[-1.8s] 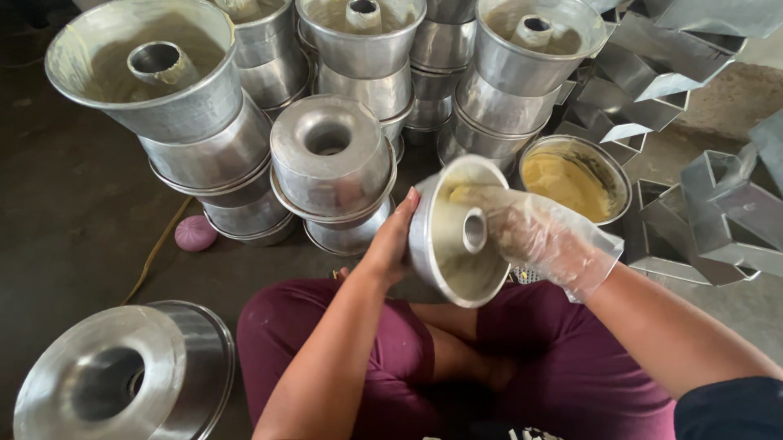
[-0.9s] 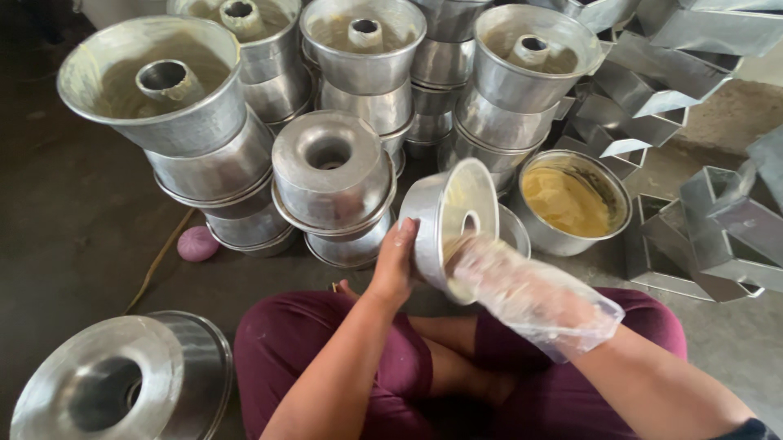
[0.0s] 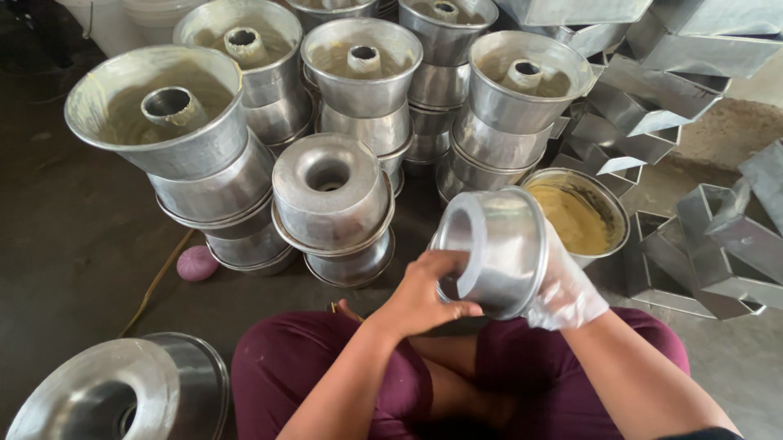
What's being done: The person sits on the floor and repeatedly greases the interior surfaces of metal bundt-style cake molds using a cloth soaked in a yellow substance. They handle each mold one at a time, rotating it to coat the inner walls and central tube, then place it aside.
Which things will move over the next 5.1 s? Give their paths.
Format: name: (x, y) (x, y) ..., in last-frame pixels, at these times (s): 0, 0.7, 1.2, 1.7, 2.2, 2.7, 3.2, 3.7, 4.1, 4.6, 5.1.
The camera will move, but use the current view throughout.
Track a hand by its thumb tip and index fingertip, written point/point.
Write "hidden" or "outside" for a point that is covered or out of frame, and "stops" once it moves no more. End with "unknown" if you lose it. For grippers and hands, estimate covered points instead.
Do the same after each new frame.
aluminum bundt cake mold: (492, 252) (494, 259) (480, 261) (456, 273) (461, 265) (502, 276) (445, 254) (453, 257) (451, 247) (496, 257) (430, 188)
yellow grease-soaked cloth: hidden hidden hidden hidden hidden hidden hidden (456, 214) (456, 273) (468, 246) (481, 218)
left hand: (477, 309)/(464, 261) (479, 321)/(473, 274) (478, 307)/(470, 265) (439, 249)/(452, 249) (443, 252)/(458, 251) (498, 321)/(482, 276) (406, 243)/(435, 245) (393, 231)/(424, 229) (404, 248)/(433, 245) (490, 325)/(475, 276) (444, 265)/(396, 212)
right hand: (489, 225)/(477, 219) (478, 248)/(466, 232) (474, 251)/(459, 236) (454, 263)/(443, 244) (461, 259)/(449, 252) (485, 237)/(465, 236) (454, 268)/(437, 264) (469, 236)/(461, 224) (474, 294)/(456, 285) (494, 213)/(472, 207) (532, 219)/(505, 199)

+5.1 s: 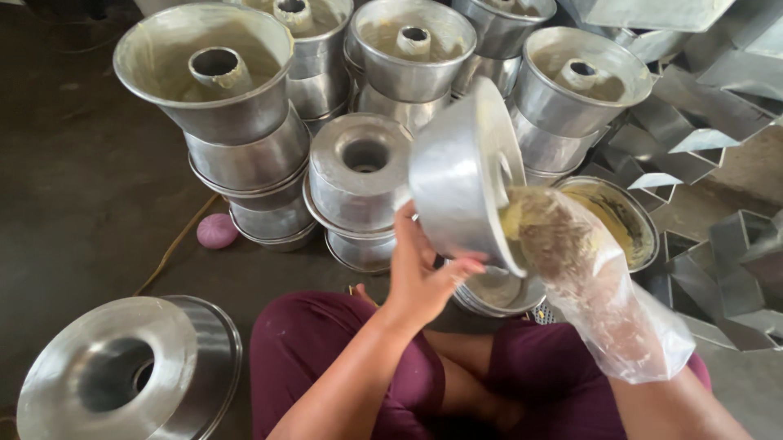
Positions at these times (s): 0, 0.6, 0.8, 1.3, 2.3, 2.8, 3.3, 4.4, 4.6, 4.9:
aluminum bundt cake mold: (469, 181) (365, 133) (357, 130) stops
aluminum bundt cake mold: (499, 281) (499, 281) (499, 281) (499, 281) (490, 272) (490, 276) (501, 269) (473, 251) (485, 253) (470, 248)
yellow grease-soaked cloth: (515, 218) (384, 134) (374, 128) (380, 104) hidden hidden (588, 206) (485, 293) (505, 217) (473, 293)
left hand: (478, 261)/(432, 201) (360, 192)/(299, 156) (356, 190)/(300, 156) (355, 186)/(297, 155) (453, 255)/(443, 234) (446, 253)/(442, 242) (452, 255)/(443, 253) (419, 233)/(444, 232) (428, 223)/(450, 221) (417, 234)/(441, 237)
right hand: (570, 224)/(543, 201) (399, 137)/(381, 118) (390, 136)/(375, 123) (392, 114)/(379, 103) (577, 249)/(561, 228) (564, 255)/(553, 242) (581, 212)/(580, 185) (492, 284)/(471, 272) (519, 276)/(487, 261) (485, 321)/(461, 290)

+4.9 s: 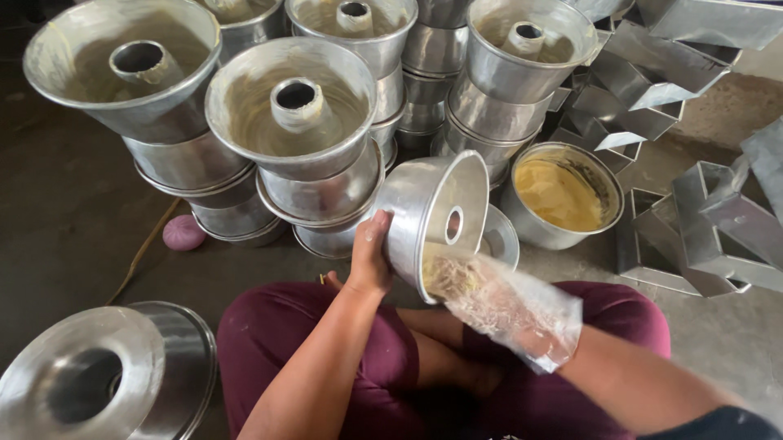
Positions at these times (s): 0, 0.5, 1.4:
yellow grease-soaked cloth: (437, 269) (453, 272) (435, 260)
right hand: (449, 295)/(425, 267) (459, 290)/(436, 270) (437, 261)/(412, 248)

